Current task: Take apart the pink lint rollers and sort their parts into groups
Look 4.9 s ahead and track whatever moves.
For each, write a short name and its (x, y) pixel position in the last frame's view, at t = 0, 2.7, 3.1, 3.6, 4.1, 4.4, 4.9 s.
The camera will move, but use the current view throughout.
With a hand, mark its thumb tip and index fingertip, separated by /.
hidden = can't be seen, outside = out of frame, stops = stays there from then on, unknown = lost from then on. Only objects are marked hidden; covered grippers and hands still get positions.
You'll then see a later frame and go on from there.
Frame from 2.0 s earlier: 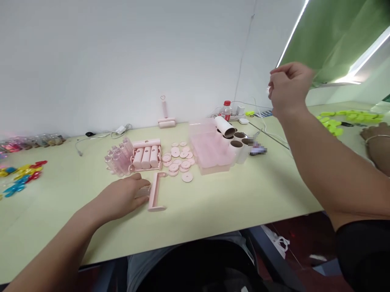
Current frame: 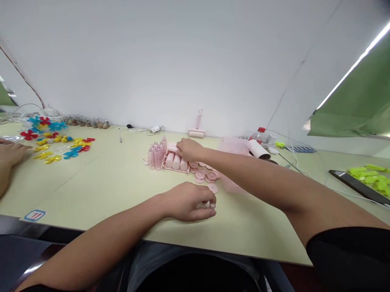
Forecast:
pink roller frame: (174, 148) (182, 150) stops
clear pink handle tube: hidden (143, 145) (174, 146) (139, 152) (149, 126) (148, 133) (150, 139)
pink handle cap with loop: (209, 205) (224, 209) (236, 184) (216, 198) (208, 213) (213, 214) (215, 215)
left hand: (231, 214)/(230, 208) (150, 117)/(149, 131) (204, 156)/(197, 148) (167, 150)/(163, 149) (171, 116)/(167, 118) (171, 121)/(165, 123) (174, 128)/(168, 129)
right hand: (195, 152)/(198, 151) (238, 225)/(232, 213) (252, 190)/(242, 180) (233, 201)/(233, 200) (227, 215)/(227, 215) (231, 215)/(230, 216) (232, 217)/(231, 218)

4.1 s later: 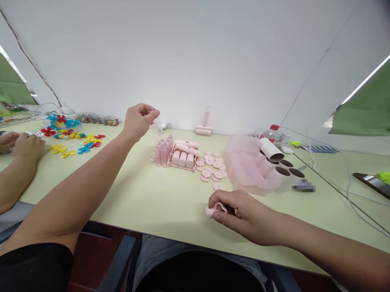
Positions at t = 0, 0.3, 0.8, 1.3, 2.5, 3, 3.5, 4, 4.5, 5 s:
clear pink handle tube: (156, 122) (154, 130) (156, 136) (155, 136) (151, 144) (154, 154) (159, 157) stops
pink handle cap with loop: (213, 211) (217, 212) (218, 213) (217, 215) (218, 214) (216, 214) (208, 210) (140, 166) (146, 160) (146, 160)
left hand: (177, 113)/(173, 115) (177, 118)/(171, 120) (180, 125)/(174, 126) (180, 127)/(174, 126) (174, 135)/(166, 138) (182, 156)/(173, 153) (233, 221)/(231, 213) (160, 165)/(156, 171) (163, 160)/(158, 155) (181, 116)/(177, 118)
right hand: (232, 214)/(231, 214) (236, 214)/(235, 215) (237, 216)/(236, 217) (237, 218)/(235, 219) (238, 217)/(237, 218) (235, 218)/(236, 216) (225, 219)/(226, 204) (238, 213)/(229, 201) (251, 225)/(243, 218) (300, 165)/(295, 167)

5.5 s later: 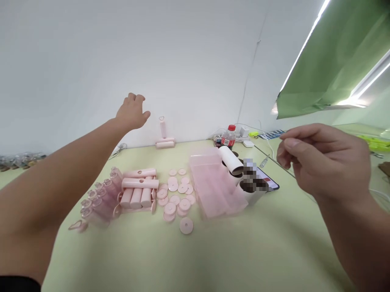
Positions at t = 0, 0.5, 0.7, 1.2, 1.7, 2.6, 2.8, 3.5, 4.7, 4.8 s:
pink roller frame: (165, 140) (165, 140) (166, 141) (171, 127) (136, 187) (126, 196) (137, 200) (155, 212) (162, 242) (159, 242)
clear pink handle tube: (163, 130) (164, 129) (164, 131) (144, 105) (55, 217) (84, 204) (98, 201) (123, 210) (111, 273) (111, 273)
pink handle cap with loop: (162, 119) (162, 118) (162, 121) (120, 85) hidden (19, 222) (39, 214) (63, 228) outside outside
translucent pink roller cover: (165, 145) (165, 145) (166, 145) (178, 137) (167, 184) (205, 167) stops
white lint paper roll: hidden hidden (167, 144) (177, 137) (146, 222) (131, 208) (145, 213) (169, 228) (167, 249) (165, 248)
left hand: (168, 114)/(163, 100) (181, 113)/(179, 114) (182, 123)/(179, 124) (148, 67)/(150, 85) (148, 235)/(167, 202) (140, 198)/(154, 197) (154, 202)/(167, 198) (182, 237)/(181, 244) (185, 248)/(179, 249) (187, 249)/(178, 251)
right hand: (302, 143)/(301, 141) (291, 154)/(292, 152) (287, 157)/(287, 156) (240, 171)/(235, 154) (169, 266)/(180, 200) (236, 175)/(225, 158) (234, 173)/(223, 157) (183, 241)/(186, 203) (178, 260)/(179, 234) (177, 259)/(179, 233)

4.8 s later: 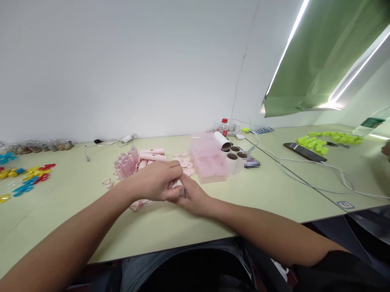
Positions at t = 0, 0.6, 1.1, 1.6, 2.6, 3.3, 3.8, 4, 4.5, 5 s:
pink roller frame: (175, 183) (160, 198) (149, 208) (151, 203) stops
white lint paper roll: (179, 188) (177, 184) (183, 175) (178, 182) (175, 183) (175, 185) (182, 179) (177, 183) (168, 169) (168, 170)
pink round end disc: hidden (177, 179) (183, 169) (173, 176) (168, 177) (166, 181) (161, 172) hidden hidden hidden
pink round end disc: hidden hidden hidden hidden hidden hidden (185, 194) (183, 198) (179, 179) (179, 183)
left hand: (194, 188)/(189, 186) (189, 193)/(182, 184) (188, 181)/(187, 183) (186, 171)/(186, 174) (193, 185)/(188, 176) (191, 193)/(185, 179) (192, 175)/(190, 160) (192, 174)/(189, 174) (184, 162)/(178, 165) (183, 163)/(179, 166)
right hand: (186, 198)/(188, 184) (186, 198)/(190, 182) (193, 186)/(194, 174) (189, 194)/(189, 180) (189, 196)/(189, 185) (189, 198)/(190, 188) (196, 175)/(193, 179) (195, 181)/(190, 181) (199, 176)/(191, 179) (199, 179)/(191, 181)

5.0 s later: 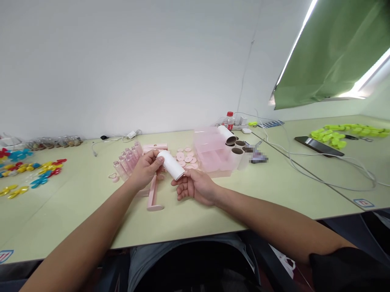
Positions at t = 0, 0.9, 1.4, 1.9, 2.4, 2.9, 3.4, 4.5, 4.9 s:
pink roller frame: (152, 193) (152, 193) (152, 193) (152, 193) (156, 194) (184, 188) (185, 192) (148, 162) (151, 160)
clear pink handle tube: (144, 192) hidden hidden hidden hidden hidden (162, 175) (172, 201) (98, 183)
pink handle cap with loop: hidden hidden hidden hidden hidden hidden hidden (186, 201) (145, 189)
white lint paper roll: (171, 165) (174, 159) (258, 113) (226, 134) stops
pink round end disc: (182, 177) (182, 173) (191, 182) stops
left hand: (186, 157)/(182, 160) (184, 157)/(183, 158) (185, 159)/(185, 163) (169, 180)/(170, 181) (169, 195)/(171, 195) (196, 192)/(199, 188) (190, 178)/(189, 168) (205, 205)/(205, 195) (162, 173)/(155, 179)
right hand: (201, 174)/(193, 175) (198, 179)/(204, 150) (270, 129)/(277, 113) (256, 139)/(252, 135) (276, 131)/(272, 125) (200, 183)/(197, 181) (201, 183)/(199, 185) (174, 158)/(175, 155) (171, 183)/(168, 182)

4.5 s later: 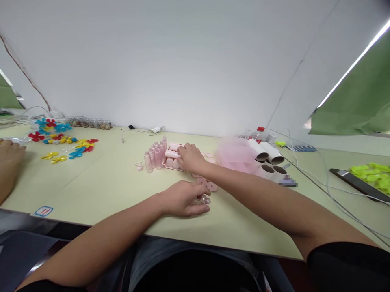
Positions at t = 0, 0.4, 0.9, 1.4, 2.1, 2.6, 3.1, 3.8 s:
clear pink handle tube: (200, 197) (164, 164) (138, 208) (124, 151) (159, 154) (155, 158) stops
pink handle cap with loop: (207, 200) (179, 179) (163, 220) (183, 236) (199, 223) (196, 219) (176, 204) (136, 158)
left hand: (225, 210)/(226, 200) (201, 168)/(193, 172) (147, 175)/(132, 195) (150, 145)/(144, 150) (180, 163)/(173, 163) (197, 176)/(194, 168) (194, 204)/(189, 207) (161, 162)/(157, 164)
right hand: (197, 157)/(198, 153) (199, 180)/(196, 178) (180, 237)/(198, 252) (203, 258)/(219, 261) (218, 237)/(233, 244) (216, 231)/(234, 236) (227, 244)/(219, 237) (269, 219)/(265, 224)

